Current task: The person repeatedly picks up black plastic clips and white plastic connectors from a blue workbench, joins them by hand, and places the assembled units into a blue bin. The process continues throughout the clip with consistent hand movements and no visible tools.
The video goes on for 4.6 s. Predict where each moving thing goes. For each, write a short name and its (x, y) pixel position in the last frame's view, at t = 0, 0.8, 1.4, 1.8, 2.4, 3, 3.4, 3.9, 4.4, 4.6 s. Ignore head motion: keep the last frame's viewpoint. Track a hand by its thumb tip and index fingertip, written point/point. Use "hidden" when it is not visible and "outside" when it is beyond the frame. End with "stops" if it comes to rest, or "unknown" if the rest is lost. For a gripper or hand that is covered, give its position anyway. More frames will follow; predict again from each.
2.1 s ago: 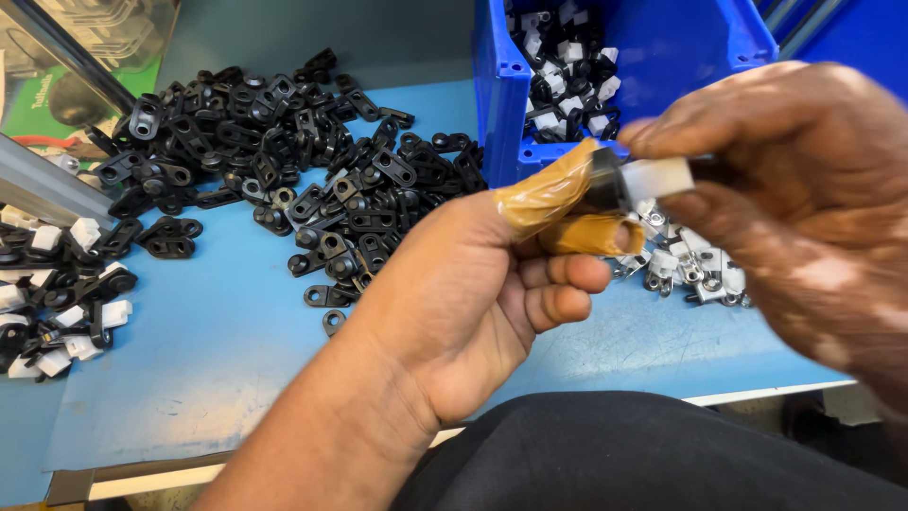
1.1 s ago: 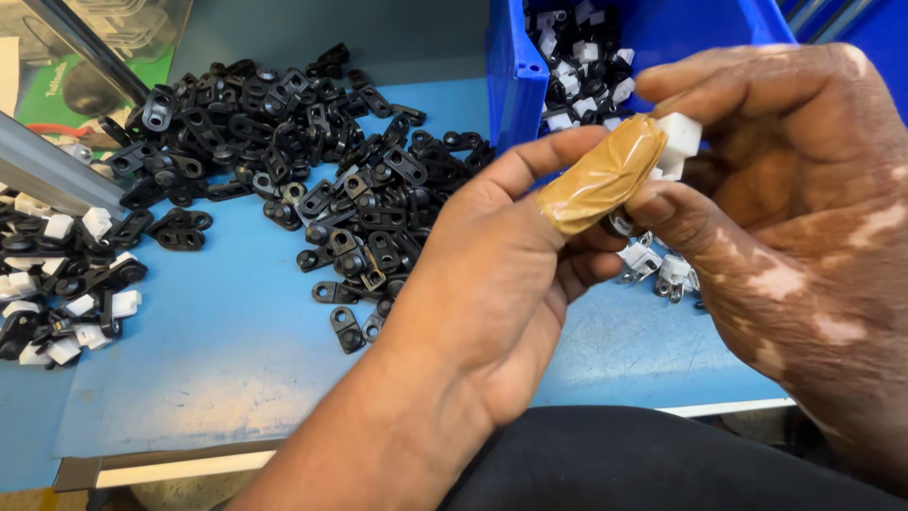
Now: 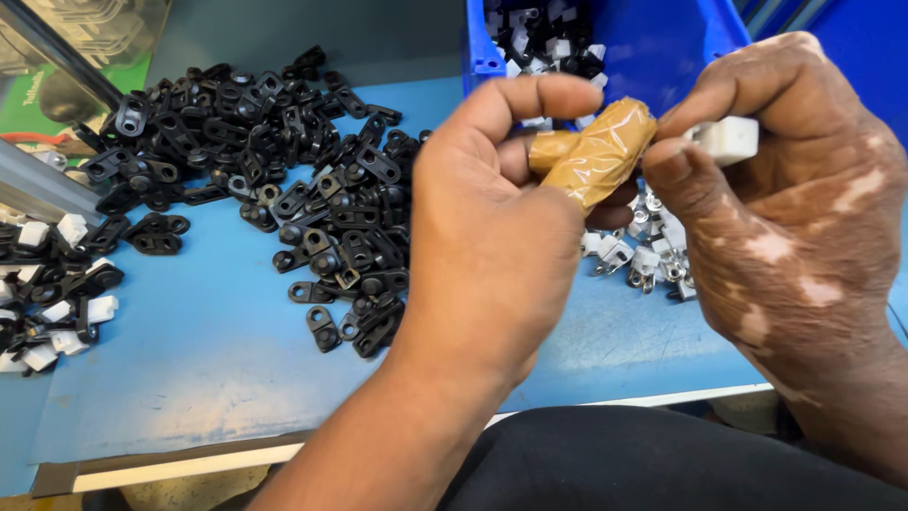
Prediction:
white connector with metal plate: (726, 141) (645, 179) (612, 183) (606, 179) hidden hidden hidden hidden hidden hidden
black oval clip: (611, 190) (613, 163) (603, 140) (590, 156) hidden hidden hidden hidden hidden hidden
bunch of black clips: (357, 227) (357, 227) (357, 227) (357, 227) (357, 227) (350, 191) (352, 208) (371, 251) (365, 241) (365, 241)
bunch of white connectors: (645, 248) (645, 248) (645, 248) (645, 248) (645, 248) (645, 248) (645, 248) (645, 248) (645, 248) (659, 207)
left hand: (627, 127)/(598, 87) (579, 142)/(582, 72) (539, 154)/(552, 101) (529, 202)/(535, 127) (362, 123)/(330, 115) (439, 158)/(445, 134) (422, 160)/(434, 132) (407, 173)/(424, 179) (482, 255)/(492, 233) (590, 219)/(572, 169)
right hand: (650, 142)/(680, 124) (625, 218)/(661, 147) (589, 228)/(657, 144) (588, 236)/(657, 182) (533, 241)/(541, 219) (461, 226)/(476, 168) (476, 225)/(491, 184) (454, 246)/(464, 194) (583, 236)/(606, 196) (688, 191)/(718, 178)

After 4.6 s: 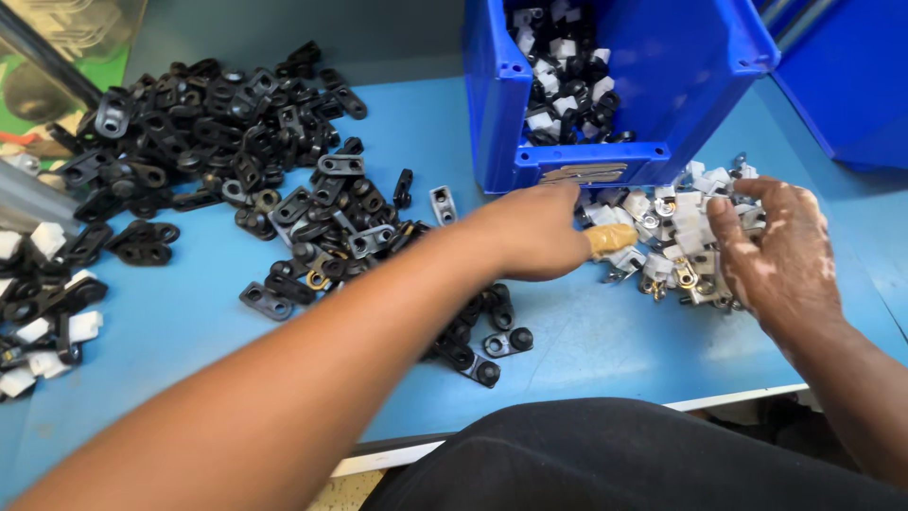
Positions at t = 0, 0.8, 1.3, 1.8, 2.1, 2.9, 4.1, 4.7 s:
bunch of white connectors: (684, 238) (629, 254) (655, 279) stops
black oval clip: hidden hidden hidden (484, 208) (550, 222) (727, 225) (665, 206) (753, 135)
white connector with metal plate: hidden hidden hidden (562, 251) (657, 187) (723, 140) (722, 178) outside
left hand: (603, 242)/(581, 186) (530, 273)/(537, 239) (516, 253)/(521, 226) (462, 214)/(469, 186) (511, 198)/(522, 191) (701, 193)/(744, 122) (663, 163)/(700, 63) (686, 130)/(681, 81)
right hand: (701, 208)/(729, 192) (600, 339)/(628, 251) (547, 265)/(566, 229) (545, 265)/(569, 241) (644, 200)/(631, 173) (720, 158)/(713, 108) (709, 229)/(758, 161) (823, 155)/(819, 125)

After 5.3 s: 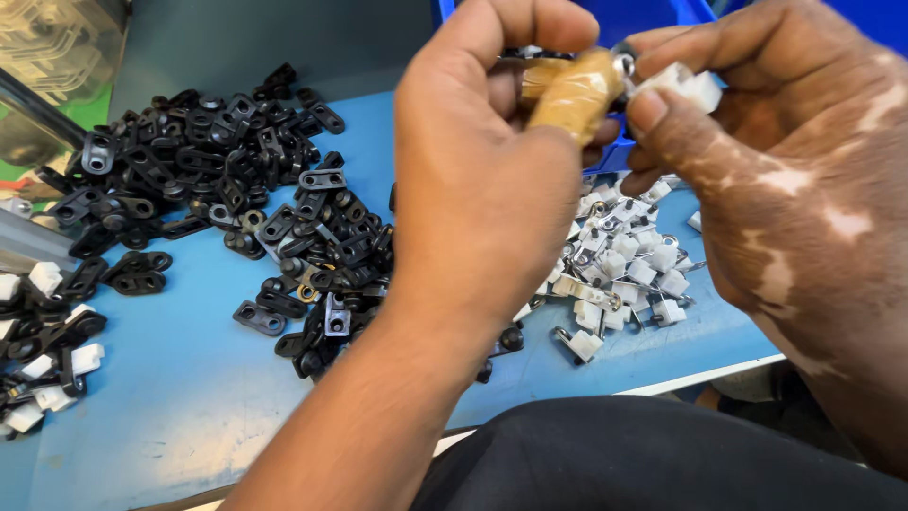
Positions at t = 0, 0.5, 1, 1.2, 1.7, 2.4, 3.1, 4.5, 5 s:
black oval clip: (624, 64) (627, 115) (579, 139) (551, 222) hidden hidden hidden hidden hidden
white connector with metal plate: (684, 91) (614, 164) (598, 152) (575, 209) hidden hidden hidden hidden hidden
black oval clip: hidden hidden hidden hidden hidden (539, 258) (586, 176) (626, 122) (632, 146)
white connector with metal plate: hidden hidden hidden (503, 327) (510, 312) (611, 200) (617, 176) (707, 69) (733, 43)
left hand: (581, 97)/(570, 69) (608, 95)/(592, 52) (522, 180)/(527, 122) (539, 200)/(521, 148) (490, 305)/(488, 273) (533, 225)/(545, 218) (550, 180)/(578, 195) (598, 97)/(572, 66) (645, 57)/outside
right hand: (639, 102)/(656, 63) (584, 198)/(655, 114) (590, 212)/(641, 149) (540, 254)/(555, 195) (512, 330)/(494, 292) (601, 225)/(602, 200) (633, 187)/(636, 145) (666, 119)/(680, 78) (678, 123)/(686, 59)

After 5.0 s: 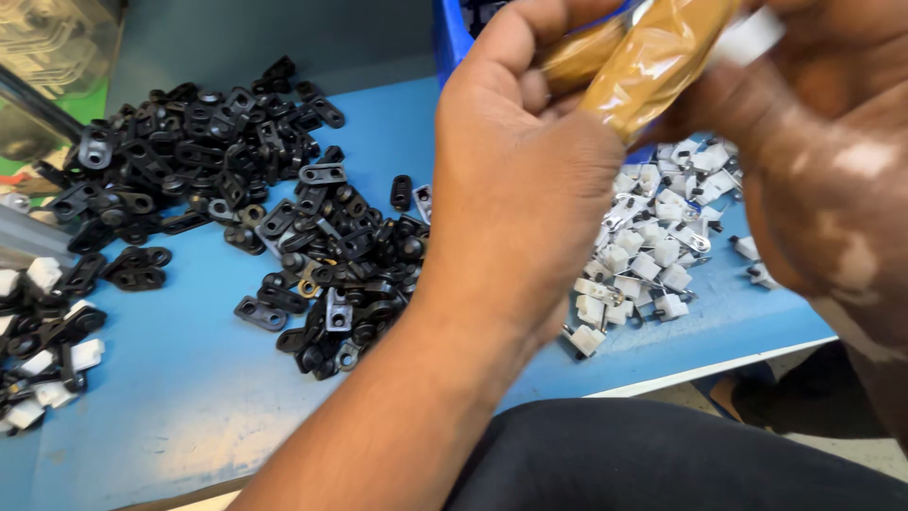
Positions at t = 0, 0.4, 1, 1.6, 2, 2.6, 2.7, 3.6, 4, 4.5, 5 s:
black oval clip: (640, 144) (645, 162) (680, 83) hidden hidden hidden hidden hidden hidden hidden hidden
white connector with metal plate: (748, 37) (703, 129) (673, 135) hidden hidden hidden hidden hidden hidden hidden hidden
black oval clip: hidden hidden hidden hidden (513, 190) (540, 84) (536, 75) (543, 111) (580, 151) (633, 118) (629, 166)
white connector with metal plate: (583, 339) (583, 339) (583, 339) (583, 339) (610, 171) outside outside outside (560, 11) (641, 74) (655, 124)
left hand: (654, 51)/outside (636, 132)/(635, 37) (589, 166)/(586, 95) (511, 251)/(511, 216) (524, 200)/(515, 176) (535, 86)/(542, 74) (533, 75)/(539, 64) (511, 67)/(539, 86) (557, 76)/(578, 92) (605, 134)/(598, 78) (587, 149)/(595, 113)
right hand: (688, 120)/(697, 53) (657, 174)/(729, 72) (621, 189)/(695, 113) (614, 271)/(593, 253) (594, 246)/(602, 233) (569, 72)/(570, 59) (567, 61)/(572, 49) (586, 83)/(582, 34) (604, 112)/(600, 67) (656, 138)/(688, 70) (651, 153)/(702, 79)

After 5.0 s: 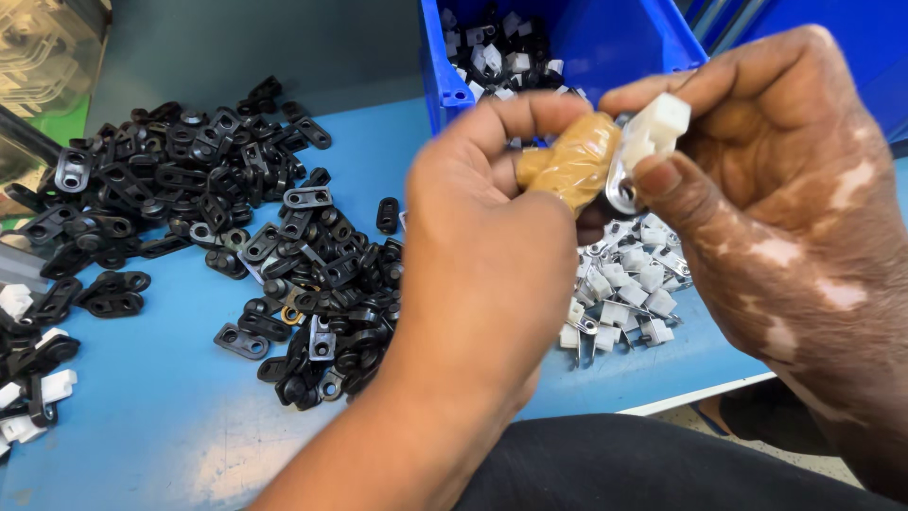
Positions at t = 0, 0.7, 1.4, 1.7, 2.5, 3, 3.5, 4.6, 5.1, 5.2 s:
black oval clip: (619, 177) (600, 194) (560, 215) (589, 193) (670, 128) (624, 121) (571, 85) hidden hidden hidden
white connector with metal plate: (657, 128) (656, 154) (616, 207) (634, 213) (715, 175) (644, 176) (593, 73) hidden hidden hidden
black oval clip: hidden hidden hidden hidden hidden hidden hidden (550, 257) (524, 231) (520, 230)
white connector with metal plate: hidden hidden hidden hidden hidden hidden hidden (586, 203) (557, 211) (558, 218)
left hand: (577, 158)/(584, 122) (557, 175)/(568, 156) (502, 238)/(478, 175) (543, 222)/(530, 142) (656, 117)/(647, 102) (578, 160)/(581, 140) (498, 320)/(493, 286) (513, 235)/(520, 208) (488, 215)/(533, 226) (485, 211)/(532, 230)
right hand: (645, 163)/(696, 87) (633, 195)/(698, 137) (557, 231)/(571, 208) (583, 222)/(579, 207) (689, 236)/(771, 140) (618, 235)/(663, 160) (571, 233)/(561, 205) (591, 220)/(582, 198) (581, 233)/(578, 185) (585, 235)/(577, 186)

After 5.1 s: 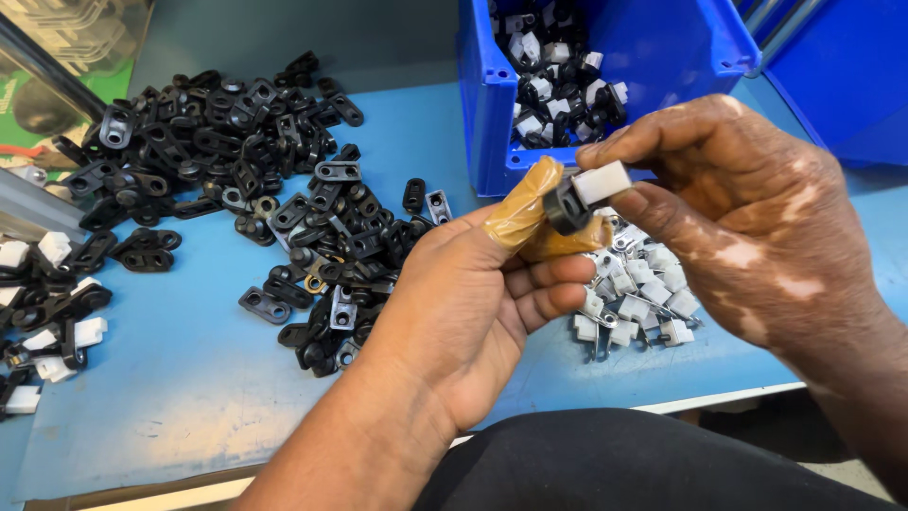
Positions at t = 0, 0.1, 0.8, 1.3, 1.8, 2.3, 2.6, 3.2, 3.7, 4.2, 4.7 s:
black oval clip: (565, 204) (561, 203) (626, 201) (606, 135) (648, 97) (633, 117) (631, 91) (614, 188) (701, 126) (659, 152) (651, 36)
white connector with metal plate: (602, 183) (602, 189) (627, 135) (643, 103) (688, 94) (722, 99) (733, 78) (658, 175) (678, 199) (679, 173) (640, 63)
left hand: (532, 185)/(573, 201) (529, 181)/(572, 205) (569, 201)/(583, 132) (563, 152)/(563, 117) (608, 161)/(613, 114) (607, 97)/(604, 71) (598, 83)/(596, 46) (612, 114)/(596, 54) (635, 159)/(628, 109) (586, 155)/(604, 141) (538, 244)/(519, 216)
right hand: (624, 206)/(625, 159) (628, 207)/(625, 157) (641, 152)/(632, 118) (637, 155)/(695, 82) (675, 132)/(731, 78) (670, 125)/(699, 85) (677, 97)/(678, 97) (637, 209)/(673, 130) (598, 242)/(714, 154) (651, 220)/(729, 153) (664, 168)/(690, 100)

